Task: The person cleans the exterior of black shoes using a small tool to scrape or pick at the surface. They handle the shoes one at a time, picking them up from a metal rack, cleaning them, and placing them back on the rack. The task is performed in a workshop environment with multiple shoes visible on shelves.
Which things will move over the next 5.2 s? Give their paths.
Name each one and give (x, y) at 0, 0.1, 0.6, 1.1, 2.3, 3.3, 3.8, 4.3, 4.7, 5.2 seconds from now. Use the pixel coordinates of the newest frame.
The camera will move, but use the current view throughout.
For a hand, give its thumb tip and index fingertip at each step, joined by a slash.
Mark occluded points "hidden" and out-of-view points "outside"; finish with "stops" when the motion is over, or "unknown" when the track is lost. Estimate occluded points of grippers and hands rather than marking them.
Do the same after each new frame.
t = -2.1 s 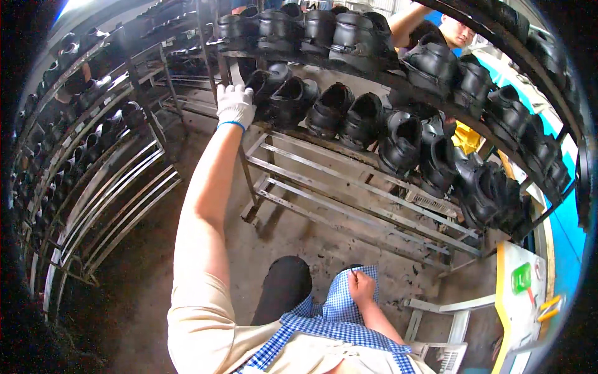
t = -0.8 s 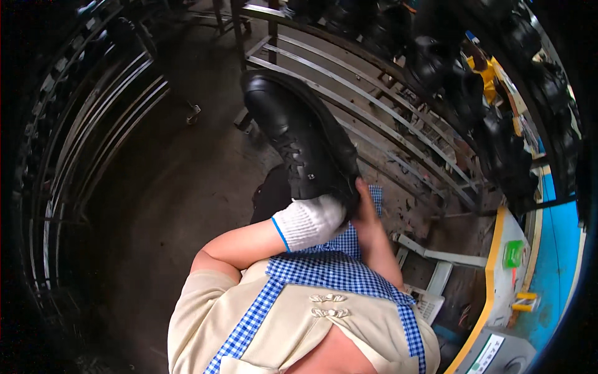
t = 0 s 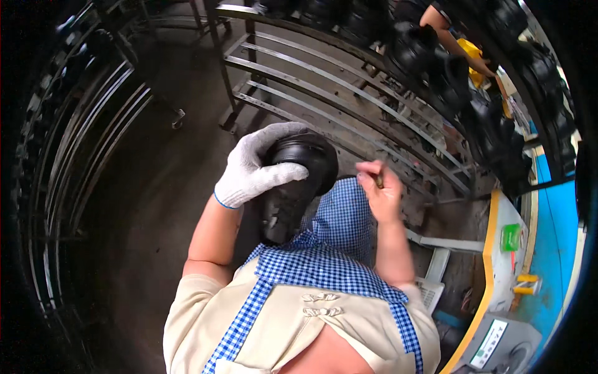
black leather shoe: (294, 185) (301, 200) (301, 217) (309, 219) (250, 124) outside stops
black leather shoe: outside outside outside outside outside outside (286, 1) (316, 139) (318, 155) (302, 162)
small yellow-handled knife: (377, 179) (362, 179) (340, 214) (370, 189) (360, 157) (340, 180) (340, 174) (351, 184) (371, 202) (382, 167)
left hand: (307, 176)/(301, 129) (319, 192)/(318, 146) (337, 214)/(340, 171) (332, 216)/(335, 174) (211, 170)/(231, 156) outside (293, 10)/outside (283, 133)/(306, 133) (334, 172)/(339, 152) (330, 184)/(324, 171)
right hand: (354, 177)/(350, 171) (354, 186)/(352, 173) (364, 201)/(363, 196) (371, 194)/(374, 188) (343, 155)/(345, 142) (335, 179)/(338, 176) (339, 175)/(342, 174) (326, 159)/(346, 130) (362, 176)/(369, 153) (356, 181)/(351, 171)

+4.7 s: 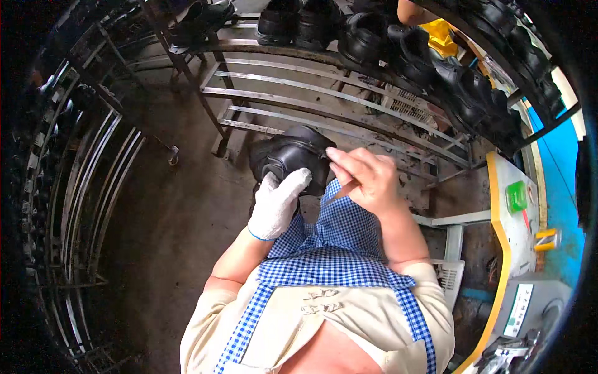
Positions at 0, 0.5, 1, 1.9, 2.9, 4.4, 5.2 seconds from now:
black leather shoe: (292, 161) (281, 171) (273, 171) (274, 179) (289, 210) (277, 141) (224, 22)
small yellow-handled knife: (344, 191) (353, 156) (359, 132) hidden (322, 170) (346, 129) (331, 189)
left hand: (304, 171)/(308, 153) (306, 183)/(301, 174) (298, 192)/(298, 176) (267, 161)/(247, 129) (295, 186)/(282, 156) (245, 197)/(243, 176) (210, 41)/(182, 43)
right hand: (333, 169)/(327, 146) (330, 176)/(321, 167) (348, 144)/(346, 133) (331, 179)/(323, 181) (356, 180)/(333, 168) (326, 145)/(323, 135) (327, 188)/(329, 187)

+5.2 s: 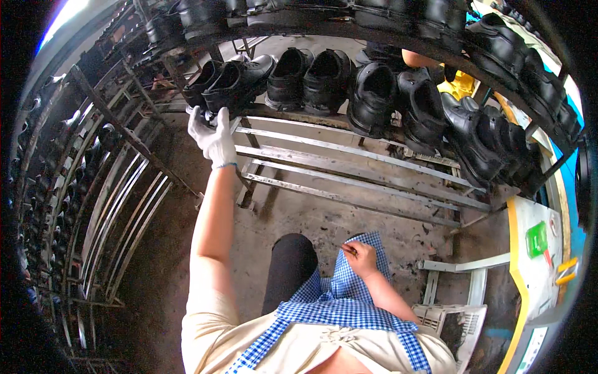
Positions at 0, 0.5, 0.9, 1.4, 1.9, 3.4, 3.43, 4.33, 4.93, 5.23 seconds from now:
black leather shoe: (289, 79) (289, 79) (295, 81) (299, 146) (300, 216) (302, 278) (302, 278) (292, 232) (299, 226) (286, 208)
small yellow-handled knife: (348, 249) (349, 245) (346, 245) hidden hidden (326, 246) (324, 245) hidden hidden hidden
left hand: (223, 109)/(198, 108) (289, 99)/(272, 76) (304, 103)/(287, 78) (319, 205)/(304, 200) (254, 201)/(254, 182) (304, 265)/(300, 230) (305, 264)/(301, 230) (251, 191)/(261, 184) (277, 248)/(260, 218) (301, 274)/(271, 253)
right hand: (343, 248)/(346, 246) (344, 246)/(347, 242) (343, 242)/(344, 243) (338, 191)/(315, 197) (337, 257)/(327, 245) (356, 254)/(335, 248) (355, 253)/(334, 247) (329, 248)/(310, 248) (323, 227)/(301, 239) (305, 240)/(293, 233)

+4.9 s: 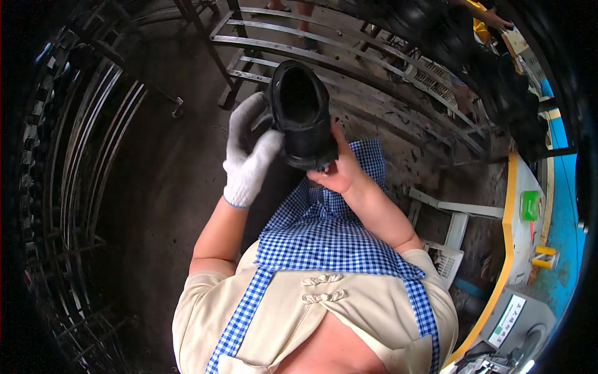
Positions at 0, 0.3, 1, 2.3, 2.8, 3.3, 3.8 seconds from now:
black leather shoe: (302, 115) (293, 89) outside outside stops
black leather shoe: outside outside outside (328, 137) (308, 132) (300, 139) (311, 147)
small yellow-handled knife: hidden hidden (338, 127) (375, 130) (343, 155) (334, 174) (352, 179)
left hand: (277, 137)/(256, 101) (306, 172)/(270, 141) (277, 9)/outside (299, 110)/(332, 102) (324, 155)/(320, 129) (335, 162)/(333, 146) (333, 166)/(330, 146)
right hand: (329, 120)/(301, 132) (307, 132)/(290, 127) (327, 135)/(316, 131) (341, 140)/(355, 110) (350, 135)/(348, 119) (361, 153)/(357, 146) (357, 156)/(359, 147)

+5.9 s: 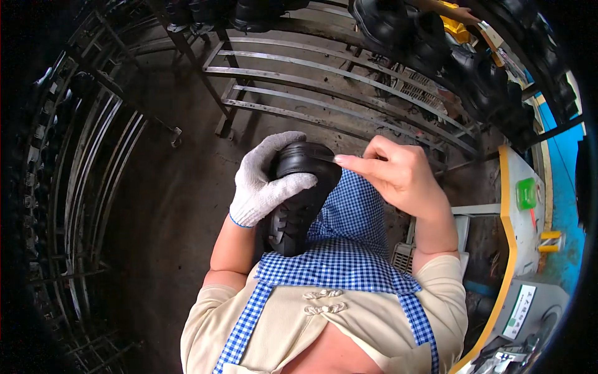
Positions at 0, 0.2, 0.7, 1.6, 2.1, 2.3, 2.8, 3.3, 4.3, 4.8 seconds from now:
black leather shoe: (301, 196) (302, 196) (305, 197) (324, 213) (321, 204) (319, 207) (317, 211) (322, 211) (312, 201) (311, 203)
small yellow-handled knife: (332, 160) (340, 159) (347, 173) (352, 192) (373, 180) (352, 195) (347, 202) (359, 187) (339, 173) (338, 177)
right hand: (362, 170)/(342, 159) (373, 171)/(353, 161) (363, 172)/(350, 152) (372, 189)/(371, 181) (364, 188)/(366, 173) (373, 191)/(367, 180) (368, 196)/(369, 185) (364, 191)/(369, 182) (357, 187)/(347, 173) (355, 192)/(346, 177)

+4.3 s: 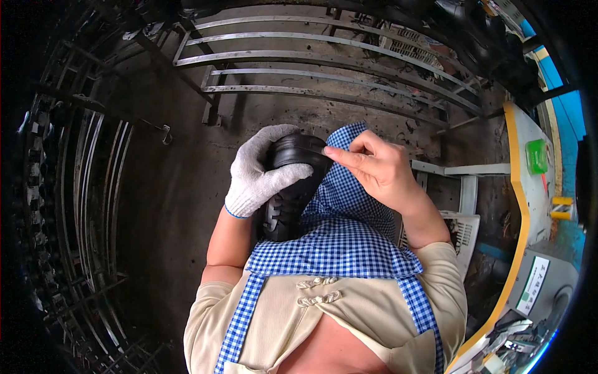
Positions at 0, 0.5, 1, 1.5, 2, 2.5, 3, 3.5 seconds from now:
black leather shoe: (294, 185) (293, 187) (295, 188) (297, 198) (300, 201) (300, 185) (286, 82) outside
small yellow-handled knife: (320, 151) (319, 155) (342, 167) (328, 196) (329, 192) (364, 136) (326, 80) (280, 27)
left hand: (310, 176)/(290, 131) (311, 178)/(291, 133) (315, 182)/(300, 136) (332, 194)/(328, 156) (333, 192)/(327, 155) (315, 172)/(302, 129) (236, 56)/(224, 38) (274, 117)/(269, 96)
right hand: (343, 163)/(328, 149) (341, 168)/(327, 155) (353, 172)/(344, 151) (354, 182)/(357, 174) (357, 176)/(356, 167) (356, 158)/(361, 155) (329, 136)/(312, 141) outside/(249, 14)

